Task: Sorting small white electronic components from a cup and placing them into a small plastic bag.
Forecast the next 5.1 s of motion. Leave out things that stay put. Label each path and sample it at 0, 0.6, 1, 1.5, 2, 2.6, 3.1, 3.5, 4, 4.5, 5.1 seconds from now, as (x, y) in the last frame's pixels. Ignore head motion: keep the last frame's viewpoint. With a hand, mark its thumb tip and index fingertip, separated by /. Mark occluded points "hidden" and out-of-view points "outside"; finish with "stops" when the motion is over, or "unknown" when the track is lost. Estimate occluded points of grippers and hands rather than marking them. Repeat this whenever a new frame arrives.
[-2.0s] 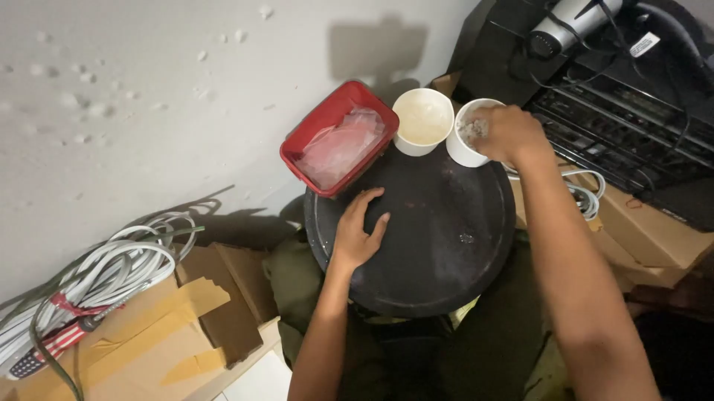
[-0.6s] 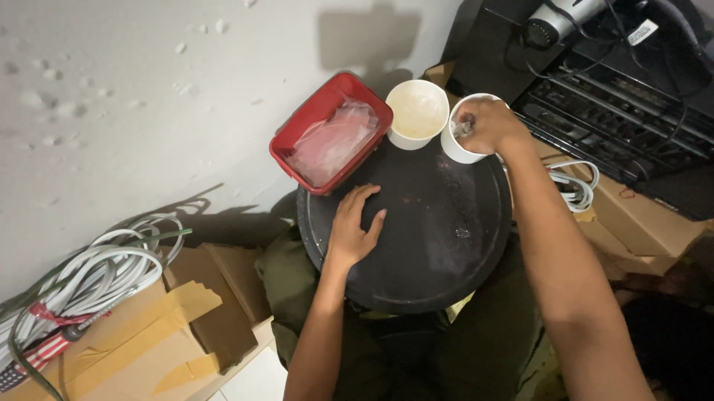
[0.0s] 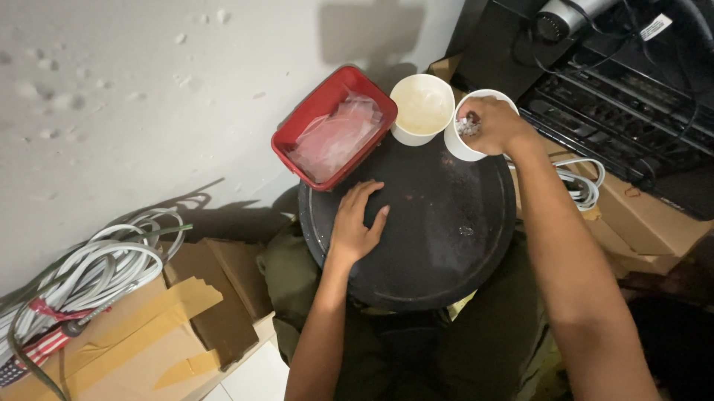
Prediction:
handful of small white clips: hidden hidden (468, 117) (480, 110) (486, 103) (487, 105) (450, 181) (442, 174) stops
right hand: (462, 141)/(461, 119) (467, 134)/(465, 119) (469, 128)/(470, 114) (477, 121)/(477, 118) (481, 110)/(484, 105) (486, 112)/(482, 115) (451, 181)/(444, 186) (454, 180)/(450, 163) (464, 182)/(457, 166) (477, 179)/(466, 173) (459, 195)/(452, 187)

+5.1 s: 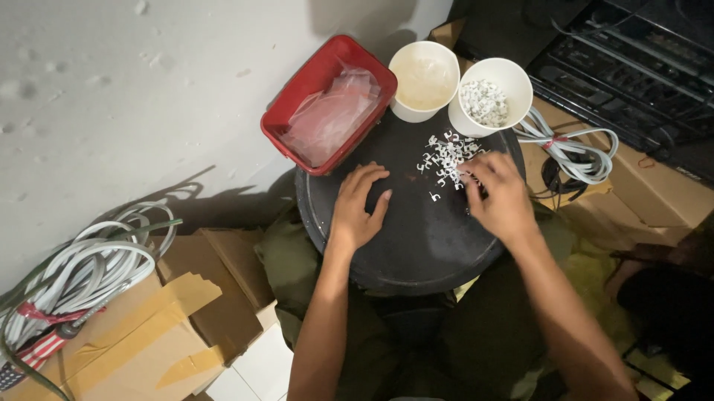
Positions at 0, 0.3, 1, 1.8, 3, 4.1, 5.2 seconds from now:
left hand: (390, 191)/(389, 174) (389, 192)/(389, 173) (380, 186)/(379, 169) (378, 191)/(357, 159) (378, 190)/(360, 160) stops
right hand: (467, 177)/(460, 168) (432, 203)/(439, 184) (429, 187)/(425, 180) (422, 188)/(411, 189) (449, 167)/(441, 153) (437, 174)/(425, 166) (459, 165)/(435, 152)

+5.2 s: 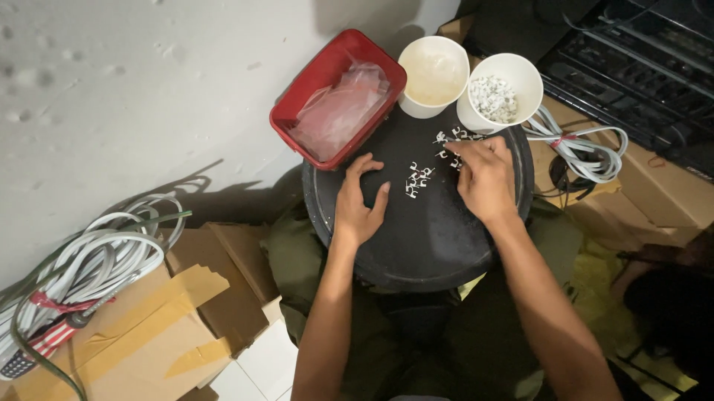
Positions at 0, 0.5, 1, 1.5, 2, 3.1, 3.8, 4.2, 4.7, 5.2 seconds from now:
right hand: (468, 161)/(444, 147) (464, 159)/(441, 144) (464, 151)/(447, 130) (461, 149)/(440, 132) (484, 157)/(467, 147) (468, 170)/(448, 153) (477, 171)/(451, 159) (475, 174)/(450, 161) (476, 170)/(450, 156) (492, 184)/(473, 179)

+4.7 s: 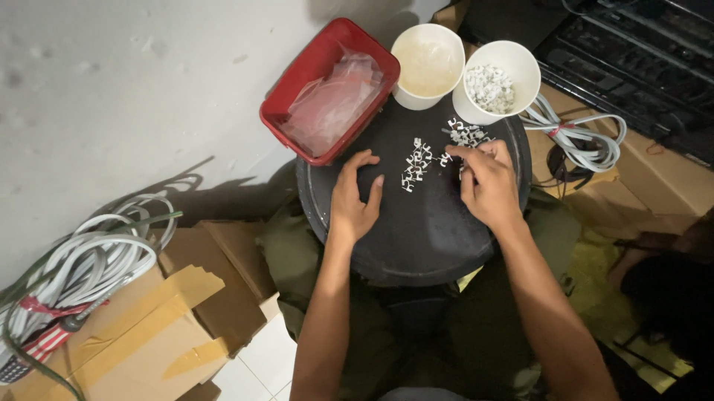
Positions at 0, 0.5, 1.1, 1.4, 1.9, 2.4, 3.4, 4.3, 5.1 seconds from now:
right hand: (472, 163)/(447, 148) (489, 177)/(469, 172) (467, 185)/(461, 171) (463, 186)/(458, 173) (485, 181)/(476, 170) (476, 186)/(465, 175) (477, 186)/(465, 173) (448, 165)/(446, 131) (422, 159)/(427, 149)

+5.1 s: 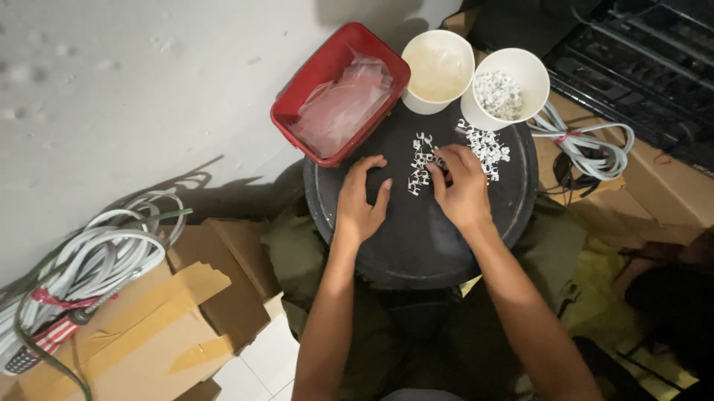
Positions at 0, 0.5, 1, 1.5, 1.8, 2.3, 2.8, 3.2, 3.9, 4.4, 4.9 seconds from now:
small clear plastic bag: hidden (333, 109) (328, 116) (424, 130) (436, 167) (412, 208) (415, 204) (411, 201) (419, 195) (422, 188) (427, 183)
left hand: (387, 180)/(382, 158) (331, 136)/(326, 125) (306, 107)/(295, 85) (397, 173)/(362, 118) (416, 182)/(390, 149) (434, 220)/(424, 204) (426, 215)/(419, 203) (420, 214)/(416, 198) (417, 190)/(425, 182) (427, 197)/(425, 180) (398, 188)/(390, 178)
right hand: (430, 162)/(435, 153) (365, 115)/(337, 87) (342, 96)/(337, 92) (473, 96)/(484, 101) (454, 172)/(490, 161) (427, 225)/(427, 201) (422, 234)/(430, 220) (428, 217)/(428, 211) (437, 198)/(431, 204) (425, 210)/(427, 209) (450, 186)/(442, 196)

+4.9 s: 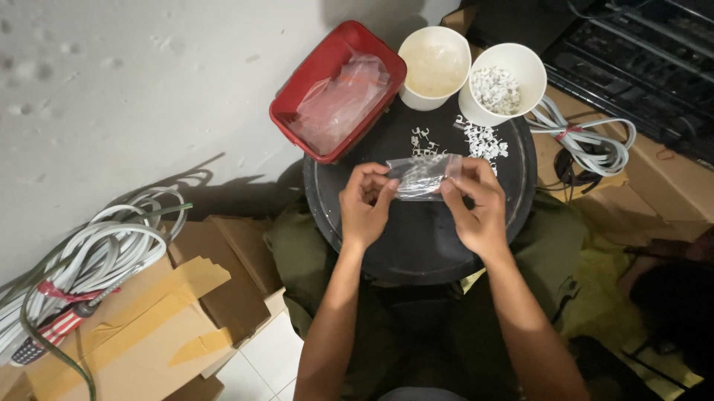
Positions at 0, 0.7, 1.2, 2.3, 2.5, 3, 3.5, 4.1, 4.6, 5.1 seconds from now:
small clear plastic bag: (423, 177) (431, 181) (429, 186) (408, 178) (407, 168) (410, 160) (411, 163) (413, 168) stops
left hand: (394, 183)/(386, 172) (427, 212)/(425, 165) (425, 215)/(429, 166) (422, 196)/(411, 155) (420, 185)/(405, 146) (424, 177)/(407, 130) (424, 182)/(409, 136) (425, 186)/(408, 136) (425, 186)/(415, 142) (425, 188)/(415, 142)
right hand: (445, 180)/(437, 189) (431, 195)/(434, 202) (422, 211)/(420, 196) (451, 173)/(452, 151) (446, 162)/(442, 139) (438, 155)/(437, 152) (440, 159)/(439, 156) (447, 158)/(443, 158) (447, 161)/(441, 160) (441, 169)/(435, 162)

